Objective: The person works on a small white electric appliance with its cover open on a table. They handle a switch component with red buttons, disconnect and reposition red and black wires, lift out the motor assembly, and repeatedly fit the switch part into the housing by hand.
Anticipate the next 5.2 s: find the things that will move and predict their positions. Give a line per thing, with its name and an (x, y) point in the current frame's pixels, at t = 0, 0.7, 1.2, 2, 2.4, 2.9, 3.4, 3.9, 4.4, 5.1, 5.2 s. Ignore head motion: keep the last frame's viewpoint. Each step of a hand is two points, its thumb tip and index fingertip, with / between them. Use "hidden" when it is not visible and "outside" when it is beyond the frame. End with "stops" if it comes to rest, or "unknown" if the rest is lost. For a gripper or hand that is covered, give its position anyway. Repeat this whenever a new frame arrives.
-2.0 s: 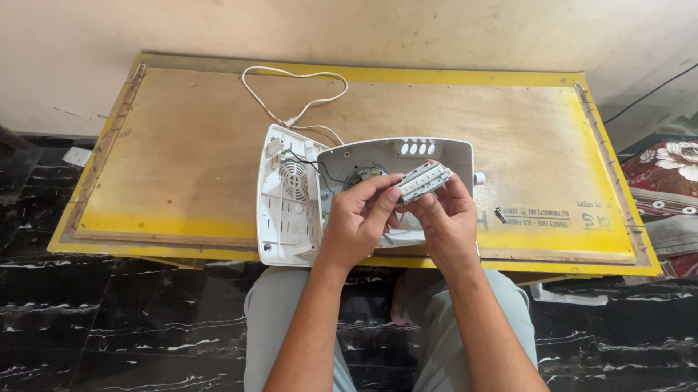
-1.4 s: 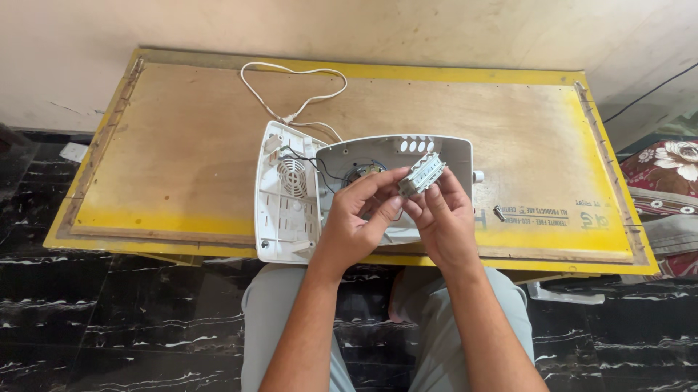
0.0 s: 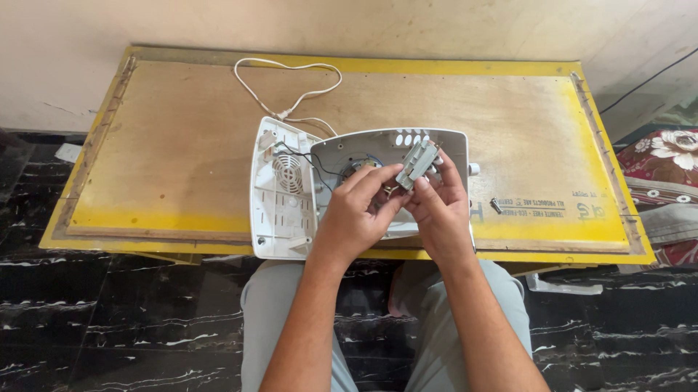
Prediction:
grey push-button switch assembly: (418, 164) (512, 153) (489, 182) (485, 185) (492, 182) stops
left hand: (402, 197)/(401, 165) (401, 194)/(400, 182) (399, 194)/(398, 181) (352, 174)/(349, 162) (347, 174)/(343, 161) (348, 178)/(342, 164) (354, 183)/(348, 169) stops
right hand: (421, 183)/(429, 147) (498, 164)/(511, 153) (479, 186)/(491, 183) (478, 190)/(501, 184) (446, 171)/(475, 168) (406, 191)/(420, 188) (476, 218)/(490, 224) (493, 211)/(502, 216) (502, 204)/(526, 192) (511, 172)/(538, 165) (487, 164)/(511, 156)

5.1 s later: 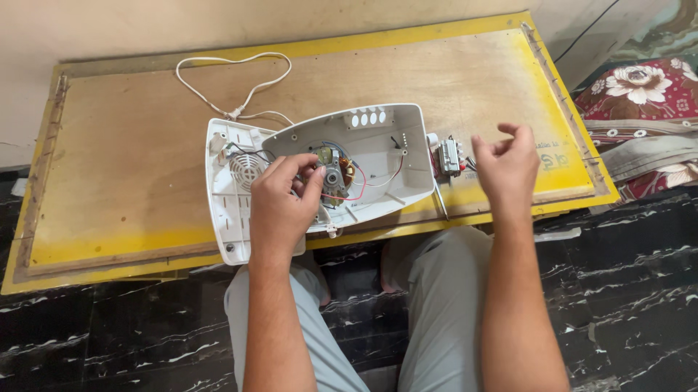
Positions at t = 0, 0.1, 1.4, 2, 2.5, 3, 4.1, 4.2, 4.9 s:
white vented base cover: (237, 192) (237, 192) (237, 192) (237, 192) (237, 192) (237, 192) (237, 192) (237, 192) (253, 192)
red wire with grey sleeve: (363, 181) (363, 181) (363, 181) (365, 181) (330, 145) (285, 199) (352, 160) stops
red, white and black wire bundle: (398, 168) (398, 168) (390, 149) (380, 145) (384, 146) (399, 146) (380, 160) stops
left hand: (322, 171)/(317, 160) (321, 169)/(315, 159) (321, 172)/(312, 160) (351, 200)/(346, 179) (331, 174)/(326, 166) (266, 178)/(236, 134) (290, 161)/(282, 153) (299, 162)/(290, 153) (246, 183)/(203, 174)
right hand: (476, 139)/(502, 128) (450, 135)/(473, 124) (386, 155)/(399, 147) (382, 155)/(384, 157) (387, 156)/(387, 148) (399, 148)/(407, 145) (434, 178)/(445, 176) (436, 175)/(447, 174) (335, 235)/(345, 164)

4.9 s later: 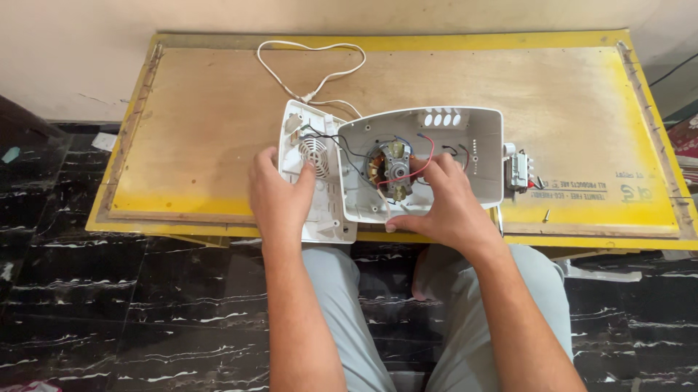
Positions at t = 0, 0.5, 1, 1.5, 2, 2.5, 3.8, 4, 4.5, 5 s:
white vented base cover: (314, 174) (315, 170) (299, 160) (298, 161) (288, 168) (299, 165) stops
left hand: (310, 165)/(273, 150) (295, 170)/(288, 148) (284, 171)/(273, 140) (295, 167)/(271, 141) (346, 151)/(310, 105) (388, 158)/(388, 131) (398, 164)/(384, 134) (397, 163)/(383, 133) (398, 165)/(386, 136) (394, 167)/(391, 137)

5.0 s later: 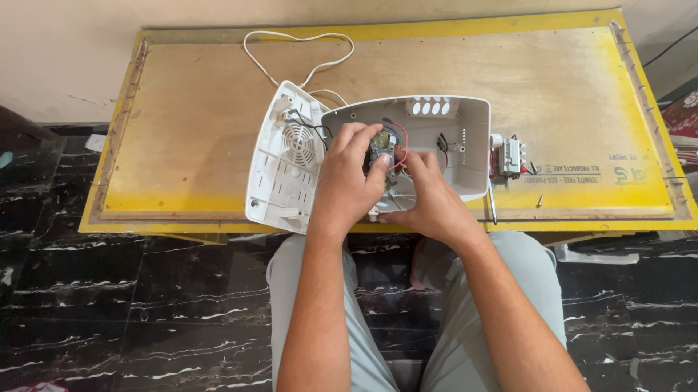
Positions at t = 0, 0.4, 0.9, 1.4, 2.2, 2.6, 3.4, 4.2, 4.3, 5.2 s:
left hand: (383, 157)/(378, 126) (383, 158)/(377, 128) (384, 159)/(378, 129) (381, 159)/(377, 128) (398, 168)/(377, 125) (389, 167)/(378, 129) stops
right hand: (383, 222)/(397, 151) (383, 220)/(397, 152) (383, 222)/(394, 156) (389, 217)/(394, 155) (397, 194)/(400, 160) (385, 226)/(392, 153) (400, 214)/(393, 152) (402, 197)/(397, 150) stops

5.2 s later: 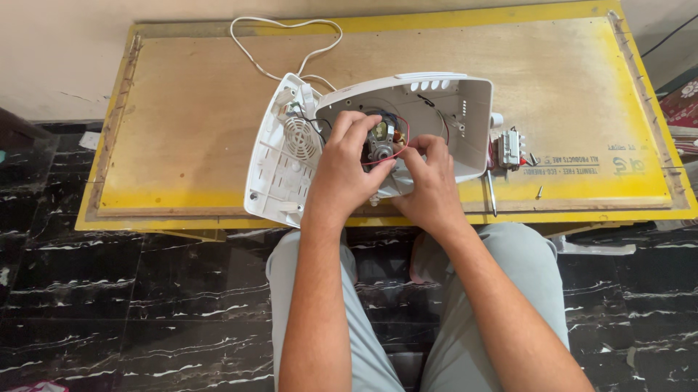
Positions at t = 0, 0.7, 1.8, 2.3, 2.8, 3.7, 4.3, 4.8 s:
right hand: (400, 193)/(399, 150) (398, 196)/(396, 143) (398, 195)/(396, 144) (395, 188)/(408, 139) (408, 201)/(408, 173) (434, 181)/(427, 153) (410, 236)/(412, 216) (408, 258)/(421, 203)

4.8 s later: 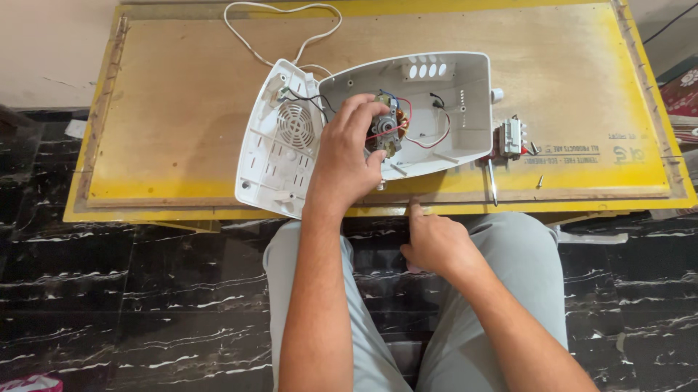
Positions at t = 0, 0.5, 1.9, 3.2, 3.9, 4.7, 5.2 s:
white plastic appliance housing: (409, 117) (409, 116) (407, 116) (415, 129) stops
red wire with grey sleeve: (408, 121) (408, 121) (408, 121) (419, 126) (356, 105) (416, 136) (422, 129)
left hand: (382, 156)/(381, 113) (381, 155)/(380, 112) (382, 154)/(382, 116) (401, 161)/(387, 120) (382, 132)/(375, 125) (415, 164)/(415, 149) (399, 140)/(399, 132)
right hand: (408, 249)/(422, 194) (436, 189)/(427, 178) (448, 166)/(441, 170) (420, 195)/(415, 183) (412, 192)/(421, 181) (433, 138)/(425, 126) (447, 137)/(449, 128)

